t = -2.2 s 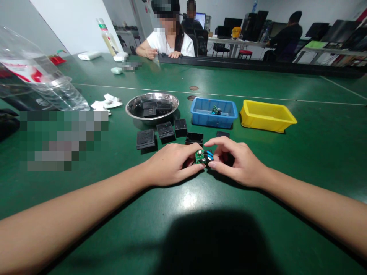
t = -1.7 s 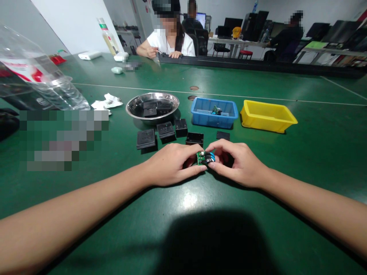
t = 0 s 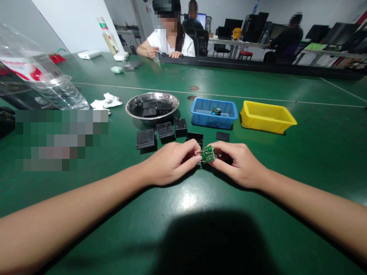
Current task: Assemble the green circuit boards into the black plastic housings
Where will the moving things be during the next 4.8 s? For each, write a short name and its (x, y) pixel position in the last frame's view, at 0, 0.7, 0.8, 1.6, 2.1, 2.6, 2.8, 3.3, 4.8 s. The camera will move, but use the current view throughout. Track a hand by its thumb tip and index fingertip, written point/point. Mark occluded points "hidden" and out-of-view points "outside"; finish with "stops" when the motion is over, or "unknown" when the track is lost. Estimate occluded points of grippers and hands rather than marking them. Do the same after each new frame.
left hand: (202, 158)/(197, 161) (205, 169)/(201, 158) (205, 168)/(201, 160) (204, 169)/(196, 165) (204, 169)/(200, 162) (205, 168)/(200, 164) (205, 167)/(200, 164) (205, 166)/(199, 165) (202, 164)/(195, 170)
right hand: (209, 162)/(205, 158) (206, 165)/(204, 162) (206, 165)/(204, 162) (209, 167)/(204, 158) (206, 167)/(204, 162) (206, 167)/(207, 163) (206, 167)/(207, 164) (205, 167)/(208, 165) (215, 155)/(220, 173)

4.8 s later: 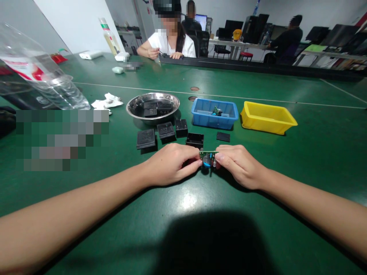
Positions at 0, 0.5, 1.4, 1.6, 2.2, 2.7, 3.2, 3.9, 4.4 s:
left hand: (202, 164)/(196, 170) (203, 163)/(202, 160) (202, 158)/(196, 165) (202, 158)/(197, 165) (204, 161)/(199, 166) (206, 166)/(205, 156) (206, 167)/(201, 162) (205, 171)/(201, 163) (205, 173)/(196, 167)
right hand: (215, 155)/(221, 173) (216, 156)/(221, 171) (210, 160)/(220, 166) (208, 165)/(215, 163) (208, 166)/(208, 159) (207, 167)/(208, 161) (206, 170)/(213, 166) (208, 171)/(213, 164) (210, 166)/(212, 161)

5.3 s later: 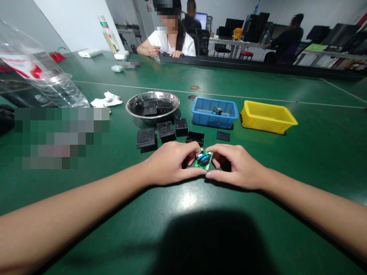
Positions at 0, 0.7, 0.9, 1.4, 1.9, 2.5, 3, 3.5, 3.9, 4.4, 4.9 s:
left hand: (207, 173)/(197, 163) (207, 174)/(202, 158) (206, 172)/(201, 160) (205, 172)/(200, 162) (207, 174)/(196, 165) (207, 171)/(193, 167) (207, 169)/(192, 168) (205, 167)/(194, 168) (205, 168)/(193, 168) (204, 167)/(191, 168) (203, 166)/(191, 168)
right hand: (204, 176)/(206, 162) (208, 173)/(210, 165) (208, 172)/(209, 164) (208, 171)/(211, 166) (208, 170)/(216, 168) (205, 168)/(220, 170) (206, 168)/(218, 171) (208, 165)/(213, 172) (207, 166)/(215, 171) (206, 167)/(212, 170) (207, 164)/(212, 169)

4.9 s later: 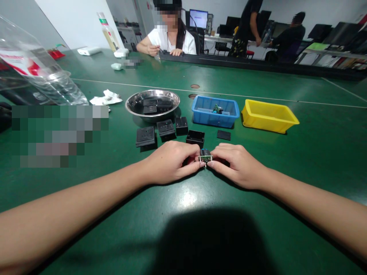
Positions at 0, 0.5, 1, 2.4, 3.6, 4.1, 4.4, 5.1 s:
left hand: (204, 165)/(191, 167) (203, 164)/(191, 167) (202, 167)/(191, 168) (199, 163)/(193, 167) (197, 165)/(192, 168) (196, 163)/(193, 167) (196, 161)/(194, 164) (197, 160)/(195, 161)
right hand: (207, 163)/(212, 169) (207, 162)/(211, 170) (209, 165)/(217, 169) (208, 163)/(215, 169) (208, 165)/(217, 170) (208, 164)/(214, 169) (209, 161)/(218, 170) (211, 159)/(219, 166)

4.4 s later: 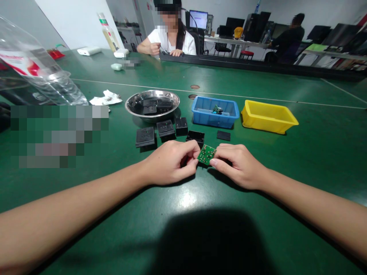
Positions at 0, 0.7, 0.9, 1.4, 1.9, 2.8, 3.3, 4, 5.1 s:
left hand: (196, 162)/(194, 165) (197, 161)/(194, 162) (202, 160)/(197, 158) (203, 161)/(201, 161) (204, 171)/(206, 159) (203, 164)/(202, 156) (201, 166)/(205, 161) (201, 165)/(206, 159) (200, 165)/(203, 160)
right hand: (208, 162)/(217, 171) (210, 159)/(219, 167) (212, 155)/(218, 162) (212, 157)/(209, 157) (212, 158)/(214, 163) (212, 163)/(207, 153) (216, 164)/(212, 160) (219, 164)/(213, 163) (219, 164)/(214, 163)

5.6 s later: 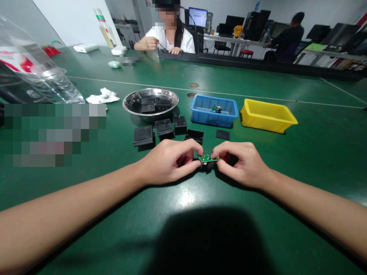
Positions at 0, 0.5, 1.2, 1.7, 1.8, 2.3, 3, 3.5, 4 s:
left hand: (200, 163)/(200, 158) (199, 162)/(199, 159) (200, 162)/(200, 156) (200, 161)/(199, 157) (200, 161)/(199, 156) (200, 160)/(206, 152) (202, 162)/(209, 157) (202, 162)/(207, 158) (202, 163)/(208, 161)
right hand: (220, 162)/(213, 163) (219, 161)/(213, 162) (219, 158)/(214, 158) (218, 158)/(214, 158) (217, 158)/(213, 158) (215, 157)/(213, 156) (215, 159)/(212, 158) (215, 160)/(209, 157) (214, 161)/(210, 161)

